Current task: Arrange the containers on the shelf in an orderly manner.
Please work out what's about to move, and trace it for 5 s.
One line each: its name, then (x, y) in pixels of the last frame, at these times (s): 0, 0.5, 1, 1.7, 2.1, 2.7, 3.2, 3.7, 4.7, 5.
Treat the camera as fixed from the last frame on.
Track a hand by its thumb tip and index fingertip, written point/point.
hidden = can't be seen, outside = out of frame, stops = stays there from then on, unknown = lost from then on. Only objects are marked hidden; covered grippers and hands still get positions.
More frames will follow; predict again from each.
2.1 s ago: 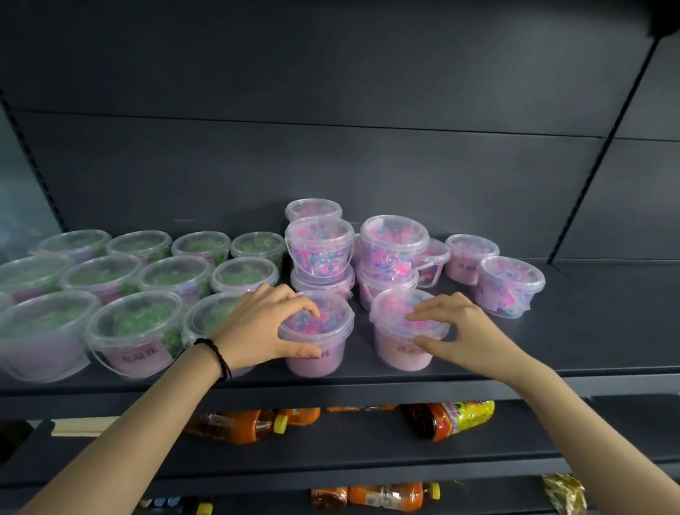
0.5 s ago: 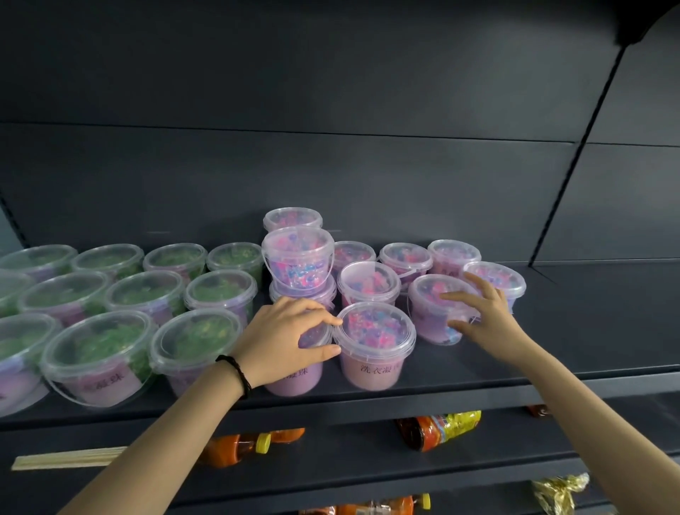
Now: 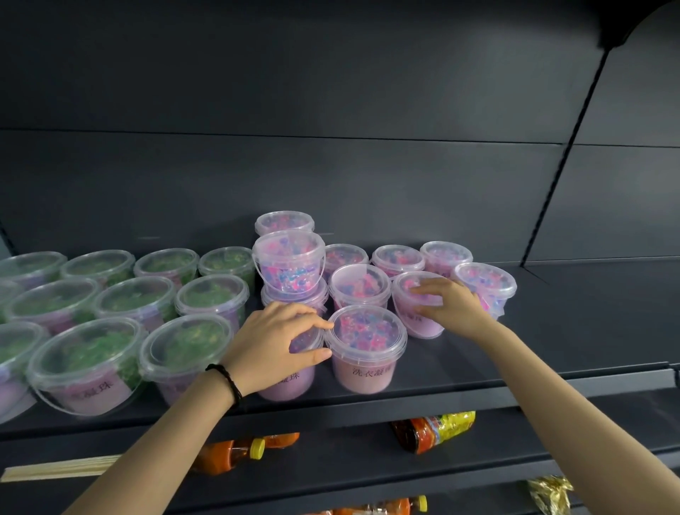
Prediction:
pink laundry pod tub: (421, 305) (419, 296) (423, 288) stops
pink laundry pod tub: (289, 261) (289, 261) (277, 259) (323, 240) (449, 304) (460, 342) (447, 342) stops
pink laundry pod tub: (284, 223) (284, 223) (284, 223) (284, 223) (284, 223) (284, 223) (284, 223) (284, 223) (362, 245) (412, 272)
left hand: (333, 352)/(333, 324) (329, 351)/(332, 323) (329, 347)/(331, 322) (326, 347)/(332, 322) (380, 345)/(360, 320) (451, 344)/(443, 321) (455, 347)/(434, 323) (304, 274)/(288, 247) (378, 258)/(340, 220) (419, 252)/(397, 252)
right hand: (412, 309)/(408, 289) (417, 286)/(407, 273) (252, 270)/(291, 246) (315, 239)/(335, 222) (455, 310)/(456, 285) (486, 360)/(465, 322) (476, 342)/(454, 311) (415, 311)/(405, 294) (414, 255)/(405, 230) (423, 273)/(421, 229)

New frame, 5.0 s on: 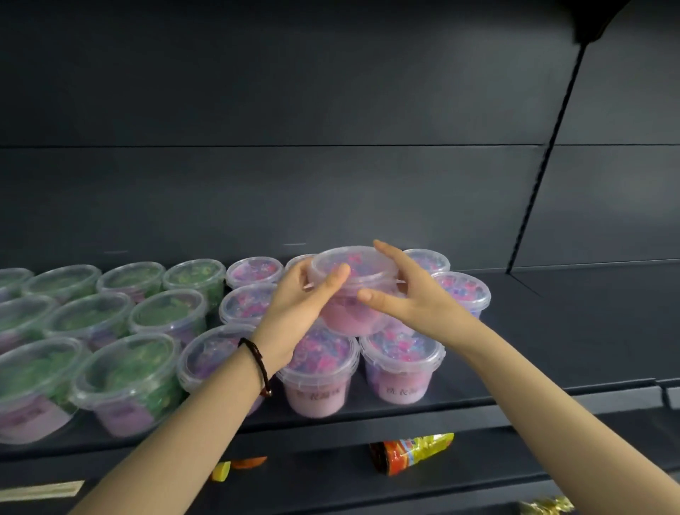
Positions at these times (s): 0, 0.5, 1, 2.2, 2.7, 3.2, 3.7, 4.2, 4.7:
pink laundry pod tub: (354, 289) (482, 314) (476, 347) (471, 333) stops
left hand: (354, 268)/(343, 267) (437, 316)/(410, 281) (428, 359)/(389, 304) (359, 378)/(325, 306) (271, 309)/(250, 275) (264, 313)/(254, 288) (239, 318)/(255, 302) (234, 323)/(256, 310) (245, 280)/(247, 254)
right hand: (359, 291)/(371, 241) (484, 333)/(499, 272) (489, 374)/(494, 311) (400, 355)/(389, 335) (297, 304)/(319, 274) (333, 320)/(304, 299) (308, 316)/(298, 294) (318, 321)/(290, 305) (292, 276)/(294, 261)

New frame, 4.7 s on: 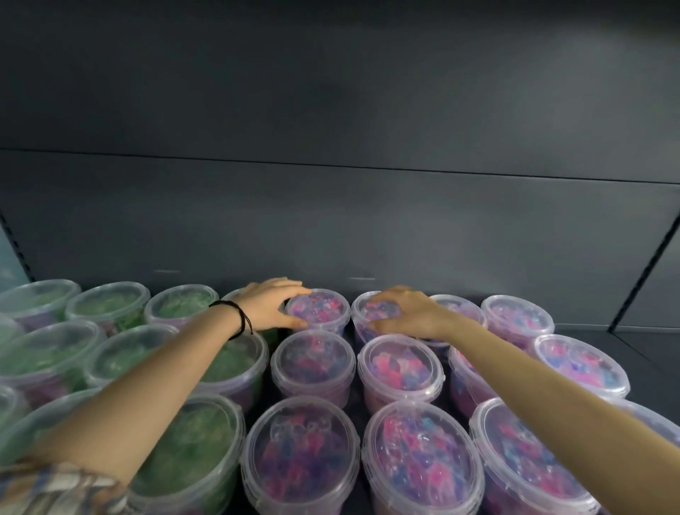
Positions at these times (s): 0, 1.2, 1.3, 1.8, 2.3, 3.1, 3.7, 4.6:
left hand: (316, 327)/(312, 289) (316, 303)/(306, 287) (310, 310)/(307, 289) (333, 317)/(292, 297) (335, 322)/(315, 292) (404, 355)/(388, 311) (423, 369)/(398, 319) (472, 389)/(445, 332)
right hand: (368, 325)/(367, 304) (380, 329)/(378, 305) (379, 330)/(378, 305) (379, 328)/(381, 304) (373, 329)/(381, 307) (437, 313)/(449, 311) (432, 318)/(441, 306) (503, 292)/(514, 285)

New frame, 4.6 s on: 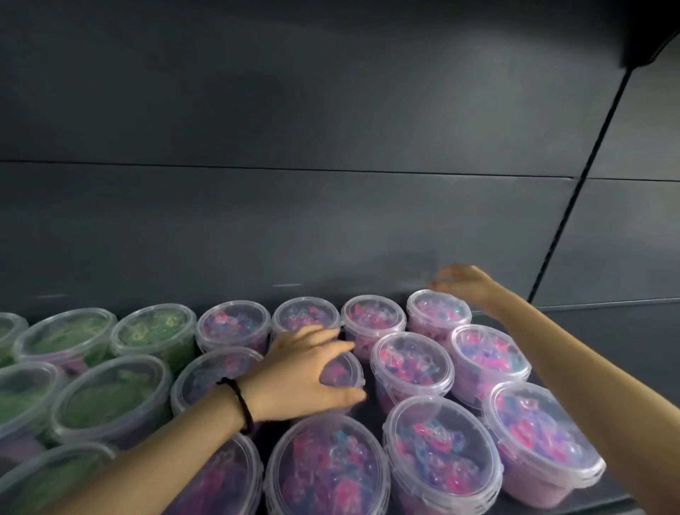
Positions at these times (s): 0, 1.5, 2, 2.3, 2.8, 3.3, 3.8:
pink laundry pod tub: (487, 361) (488, 369) (479, 364) (470, 364) (487, 362) (468, 360) (477, 367)
left hand: (374, 397)/(359, 335) (422, 431)/(374, 354) (411, 423)/(385, 365) (416, 431)/(383, 364) (414, 429)/(382, 364) (411, 425)/(382, 364) (401, 411)/(383, 366)
right hand: (420, 288)/(432, 279) (443, 361)/(428, 339) (470, 371)/(467, 339) (456, 369)/(461, 356) (503, 375)/(464, 354) (454, 372)/(453, 341) (495, 382)/(480, 354)

